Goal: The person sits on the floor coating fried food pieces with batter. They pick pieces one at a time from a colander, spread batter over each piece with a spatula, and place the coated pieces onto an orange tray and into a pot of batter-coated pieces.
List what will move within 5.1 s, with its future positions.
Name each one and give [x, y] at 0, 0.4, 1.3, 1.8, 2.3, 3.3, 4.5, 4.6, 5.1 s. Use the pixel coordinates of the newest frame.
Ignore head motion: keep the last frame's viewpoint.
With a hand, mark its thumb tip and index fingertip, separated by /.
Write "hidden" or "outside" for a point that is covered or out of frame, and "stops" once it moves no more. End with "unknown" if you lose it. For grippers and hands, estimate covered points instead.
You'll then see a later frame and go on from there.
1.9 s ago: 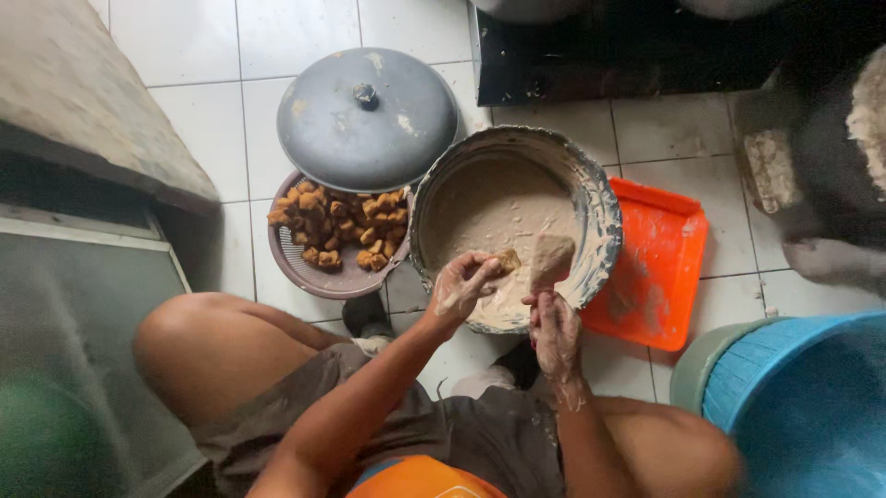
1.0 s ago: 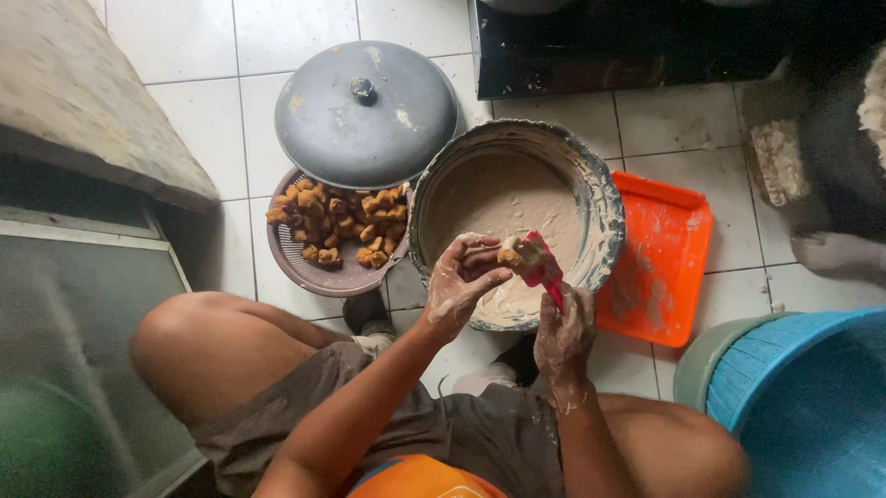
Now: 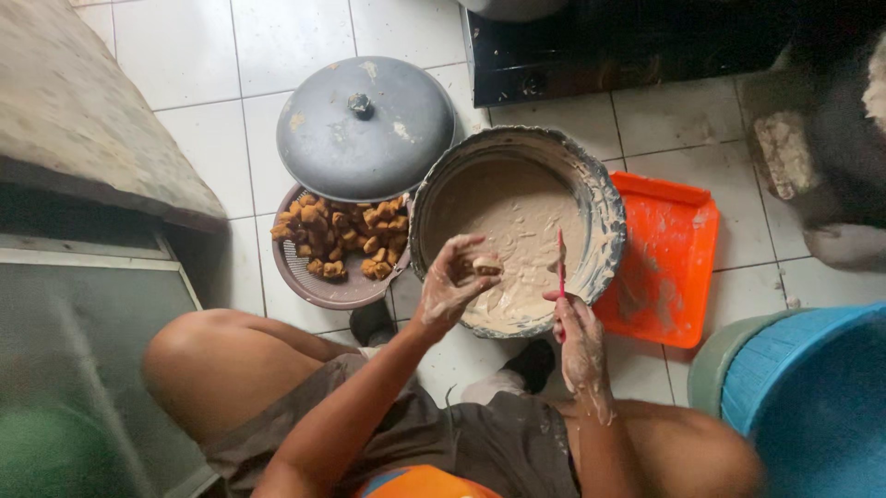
pink spatula: [562, 271] [574, 270] [511, 300] [501, 303] [482, 308] [557, 291] [546, 290] [536, 296] [521, 294]
fried food piece: [486, 266] [521, 77] hidden hidden hidden hidden hidden hidden hidden
fried food piece: hidden hidden hidden hidden [354, 288] [521, 318] [508, 306] [493, 286] [514, 276]
left hand: [487, 288]/[477, 250] [521, 120]/[485, 102] [388, 263]/[361, 243] [349, 268]/[346, 262] [380, 281]/[376, 274] [513, 321]/[522, 319] [498, 305]/[503, 303] [489, 287]/[490, 289] [508, 312]/[505, 264]
right hand: [561, 299]/[546, 297] [575, 292]/[559, 289] [527, 314]/[528, 302] [510, 313]/[518, 308] [505, 328]/[500, 323] [533, 317]/[536, 315] [519, 313]/[521, 313] [522, 315]/[516, 319] [531, 310]/[520, 312]

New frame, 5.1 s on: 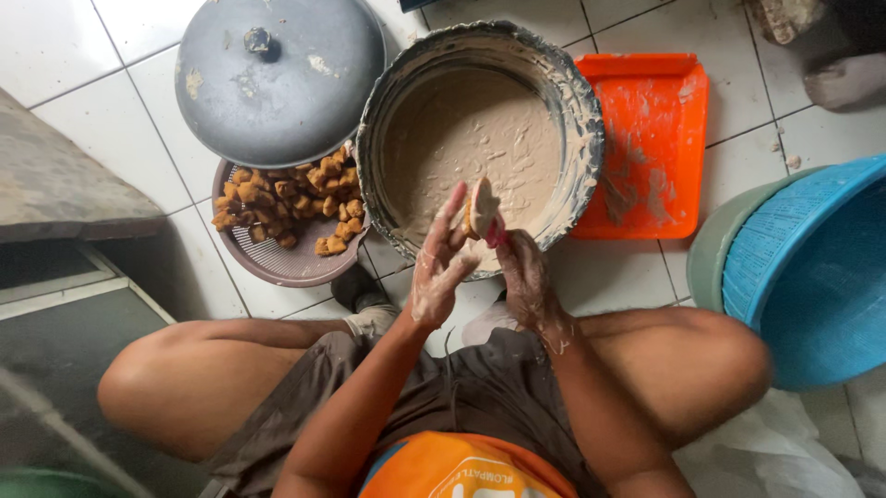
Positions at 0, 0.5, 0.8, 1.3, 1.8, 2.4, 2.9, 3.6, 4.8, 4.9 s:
pink spatula: [491, 225] [502, 221] [493, 242] [550, 209] [541, 201] [511, 219] [476, 259] [506, 213] [505, 226] [498, 230]
fried food piece: [476, 210] [443, 207] [446, 219] [457, 235] hidden hidden hidden hidden hidden hidden
fried food piece: hidden hidden hidden hidden hidden hidden hidden [429, 217] [443, 211] [448, 214]
left hand: [477, 254]/[465, 197] [458, 224]/[447, 192] [452, 234]/[441, 217] [474, 227]/[462, 220] outside [336, 211]/[330, 200] [343, 237]/[334, 233] [428, 216]/[433, 208] [451, 205]/[454, 209] [457, 210]/[458, 214]
right hand: [505, 241]/[495, 245] [515, 239]/[524, 235] [514, 254]/[511, 257] [553, 222]/[534, 230] [547, 213]/[529, 221] [524, 231]/[524, 218] [492, 262]/[487, 252] [506, 249]/[503, 222] [514, 240]/[488, 255] [512, 242]/[483, 256]

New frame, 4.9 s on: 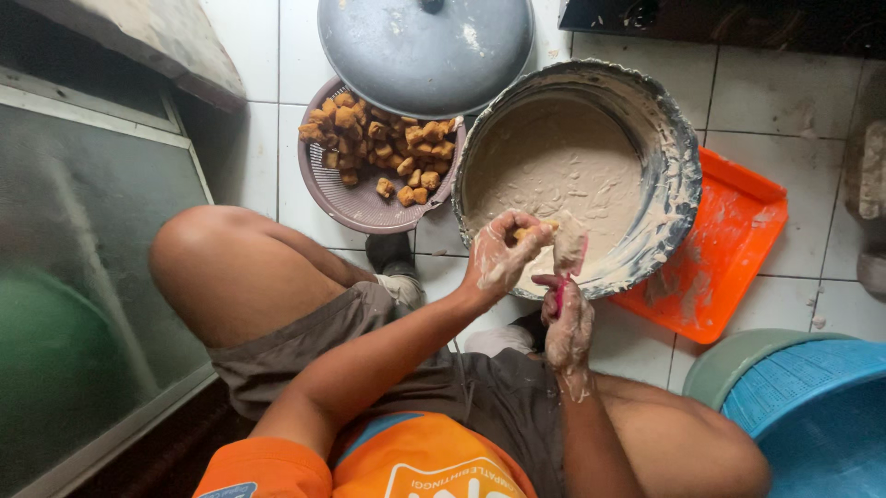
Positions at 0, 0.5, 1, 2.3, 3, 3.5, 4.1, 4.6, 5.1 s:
pink spatula: [566, 266] [581, 258] [580, 253] [611, 244] [538, 269] [514, 282] [582, 255] [609, 263] [584, 258]
fried food piece: [533, 231] [547, 245] [520, 224] hidden hidden hidden hidden hidden hidden
fried food piece: hidden hidden hidden hidden hidden hidden [544, 250] [567, 278] [543, 242]
left hand: [546, 232]/[541, 235] [542, 271]/[561, 220] [523, 237]/[524, 217] [562, 106]/[557, 87] [426, 198]/[403, 177] [420, 192]/[410, 198] [542, 246]/[531, 235] [555, 279]/[562, 271] [537, 242]/[536, 248]
right hand: [576, 282]/[538, 282] [585, 280]/[586, 274] [586, 274]/[594, 279] [611, 263]/[577, 266] [554, 282]/[561, 279] [539, 296]/[538, 288] [551, 281]/[562, 274] [581, 283]/[575, 282] [577, 279]/[555, 279]

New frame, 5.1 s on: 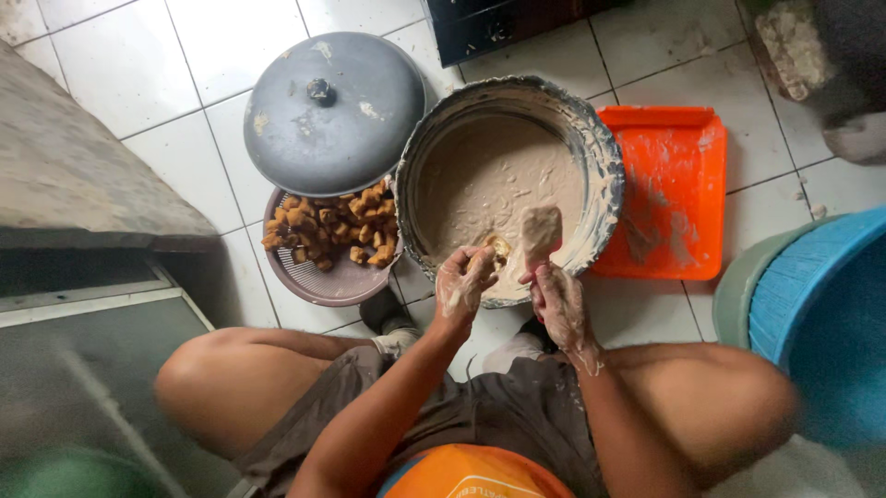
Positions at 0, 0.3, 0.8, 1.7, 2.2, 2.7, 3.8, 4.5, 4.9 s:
pink spatula: [539, 249] [524, 250] [540, 247] [519, 261] [575, 230] [574, 237] [502, 262] [549, 249] [548, 252]
fried food piece: [496, 250] [504, 244] [504, 254] [484, 255] [476, 220] hidden hidden hidden hidden
fried food piece: hidden hidden hidden hidden hidden hidden [390, 247] [516, 275] [506, 275]
left hand: [489, 254]/[493, 259] [505, 257]/[506, 246] [503, 275]/[506, 236] [493, 265]/[486, 240] [489, 217]/[478, 212] [411, 117]/[390, 89] [388, 245]/[381, 236] [511, 277]/[511, 272] [506, 269]/[506, 277]
right hand: [539, 271]/[523, 279] [536, 271]/[516, 273] [552, 266]/[557, 254] [530, 280]/[526, 277] [580, 257]/[560, 259] [579, 252]/[558, 257] [527, 288]/[521, 281] [512, 285]/[528, 275] [511, 291]/[525, 273]

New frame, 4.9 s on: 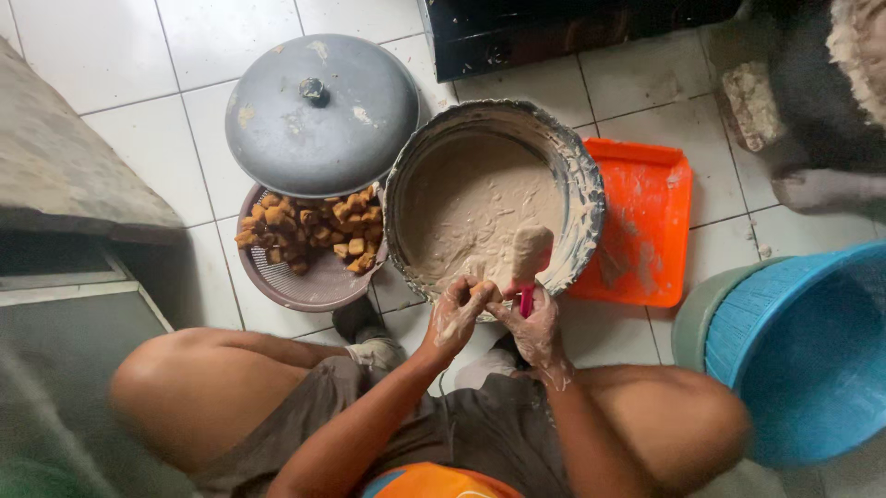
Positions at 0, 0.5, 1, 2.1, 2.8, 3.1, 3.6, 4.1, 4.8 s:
pink spatula: [529, 273] [537, 268] [546, 260] [510, 268] [555, 246] [545, 249] [523, 259] [582, 252] [621, 298]
fried food piece: [487, 292] [502, 296] [507, 287] [462, 240] [457, 183] outside hidden hidden hidden
left hand: [489, 286]/[487, 294] [499, 296]/[496, 300] [491, 287]/[501, 289] [471, 256]/[456, 219] [467, 178]/[448, 158] [466, 24]/outside [354, 238]/[335, 224] [380, 265]/[361, 260] [356, 267]/[350, 265]
right hand: [491, 308]/[505, 291] [512, 297]/[514, 292] [522, 290]/[520, 288] [527, 288]/[533, 276] [556, 272]/[539, 276] [549, 272]/[531, 278] [537, 283]/[534, 285] [568, 276]/[569, 272] [593, 284]/[595, 294]

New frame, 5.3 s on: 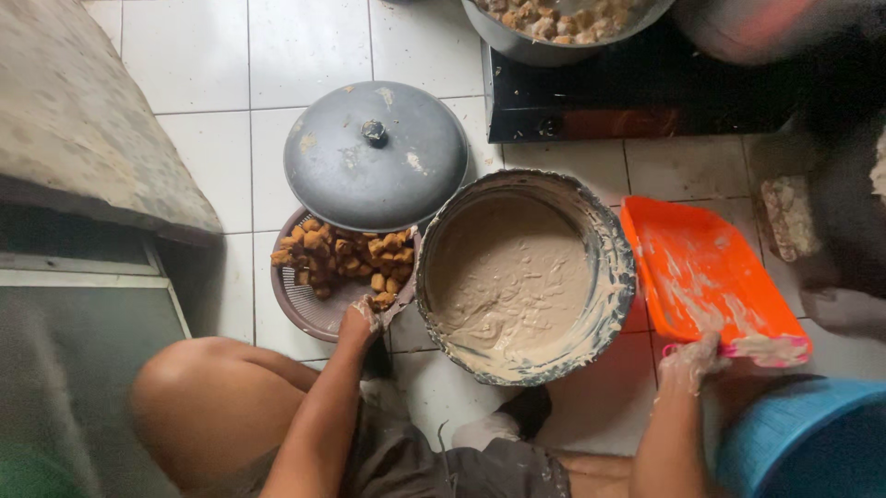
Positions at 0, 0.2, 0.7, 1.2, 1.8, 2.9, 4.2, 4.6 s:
pink spatula: [748, 350] [777, 350] [665, 355] [694, 376] [465, 332] [542, 320] [542, 325] [559, 331]
orange plastic tray: [706, 277] [731, 260] [625, 254] [618, 258] stops
fried food piece: hidden hidden hidden hidden [379, 284] [518, 367] [510, 330] [483, 300]
left hand: [370, 291]/[372, 299] [371, 290]/[373, 299] [378, 291]/[379, 294] [382, 299]/[382, 296] [394, 288]/[385, 292] [508, 354]/[514, 357] [514, 353]/[513, 298] [494, 318]/[489, 297]
right hand: [713, 320]/[722, 326] [731, 314]/[741, 325] [634, 340]/[641, 336] [651, 355]/[653, 367] [480, 349]/[465, 337] [527, 358]/[531, 349] [555, 354]/[556, 343] [568, 359]/[575, 349]

